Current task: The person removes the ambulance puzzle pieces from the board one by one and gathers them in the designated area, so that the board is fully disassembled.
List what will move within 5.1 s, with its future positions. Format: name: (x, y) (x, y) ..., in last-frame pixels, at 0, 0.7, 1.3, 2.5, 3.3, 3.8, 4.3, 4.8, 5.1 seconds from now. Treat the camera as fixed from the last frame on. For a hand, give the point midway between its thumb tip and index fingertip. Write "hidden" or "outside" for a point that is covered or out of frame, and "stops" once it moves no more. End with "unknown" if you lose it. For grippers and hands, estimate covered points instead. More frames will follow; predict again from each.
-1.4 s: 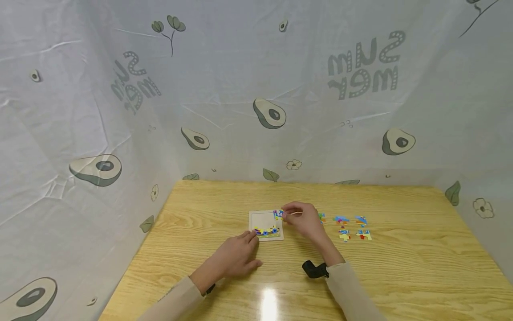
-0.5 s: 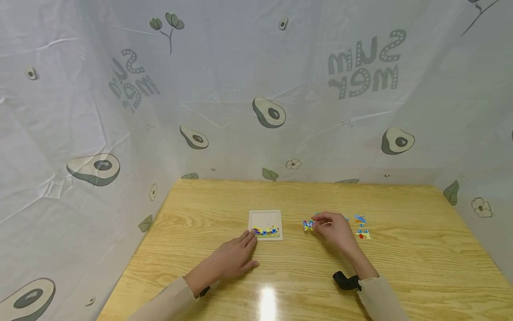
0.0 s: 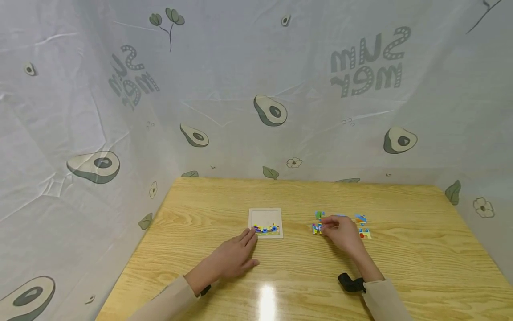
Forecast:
right hand: (325, 227) (330, 228) (331, 228) (329, 227) (301, 220) (276, 227) (275, 228) (279, 229) (280, 228)

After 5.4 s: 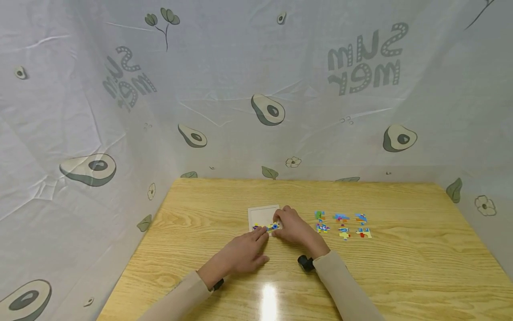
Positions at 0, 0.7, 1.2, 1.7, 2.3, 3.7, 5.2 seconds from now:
yellow puzzle piece with blue wheel: (275, 226) (275, 226) (275, 226) (275, 226) (275, 226) (276, 229) (342, 233)
right hand: (279, 229) (279, 228) (278, 228) (279, 228) (278, 228) (285, 228) (349, 232)

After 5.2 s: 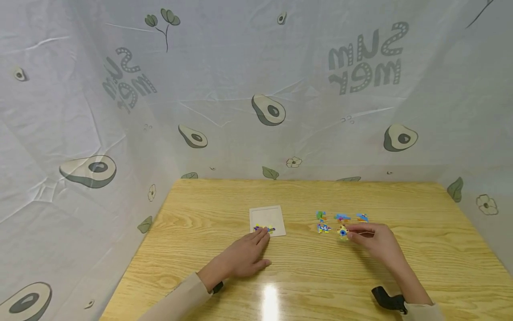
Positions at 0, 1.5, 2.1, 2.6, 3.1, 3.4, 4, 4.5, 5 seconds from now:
yellow puzzle piece with blue wheel: (343, 233) (374, 247) stops
right hand: (350, 232) (382, 246) (379, 247) (379, 247) (377, 237) (360, 227) (308, 219) (281, 226) (273, 230)

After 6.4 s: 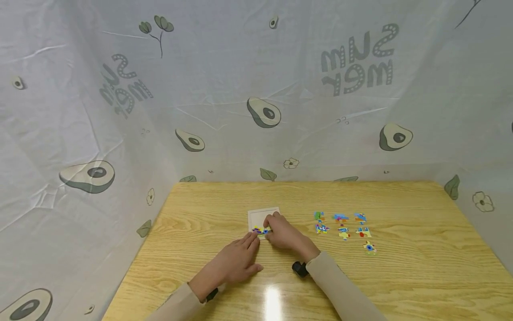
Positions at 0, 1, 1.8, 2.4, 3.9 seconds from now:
yellow puzzle piece with two blue spots: (265, 232) (265, 231) (265, 231) (264, 230) (306, 234)
right hand: (270, 232) (272, 232) (274, 230) (274, 230) (315, 231)

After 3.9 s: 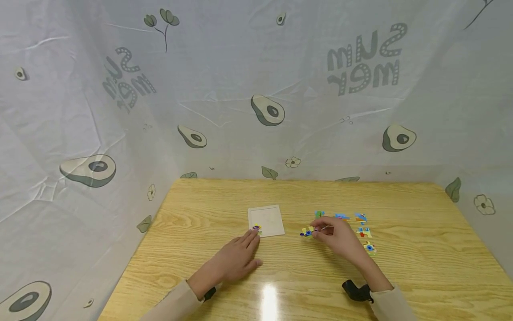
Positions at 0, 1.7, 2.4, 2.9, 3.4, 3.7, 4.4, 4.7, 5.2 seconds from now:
yellow puzzle piece with two blue spots: (307, 233) (345, 248) stops
right hand: (316, 231) (355, 246) (355, 243) (354, 244) (353, 245) (354, 245) (332, 228) (310, 224) (279, 225)

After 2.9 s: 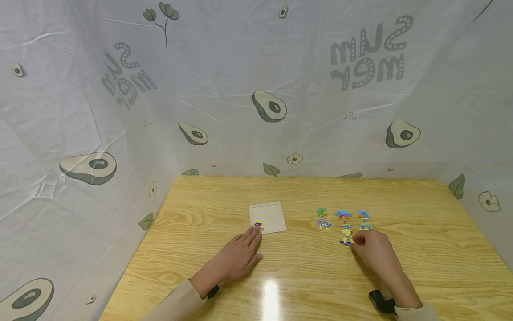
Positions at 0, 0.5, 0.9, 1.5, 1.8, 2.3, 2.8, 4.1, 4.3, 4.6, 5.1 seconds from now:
right hand: (356, 241) (356, 242) (357, 242) (334, 225) (312, 221) (280, 222) (267, 225) (263, 228) stops

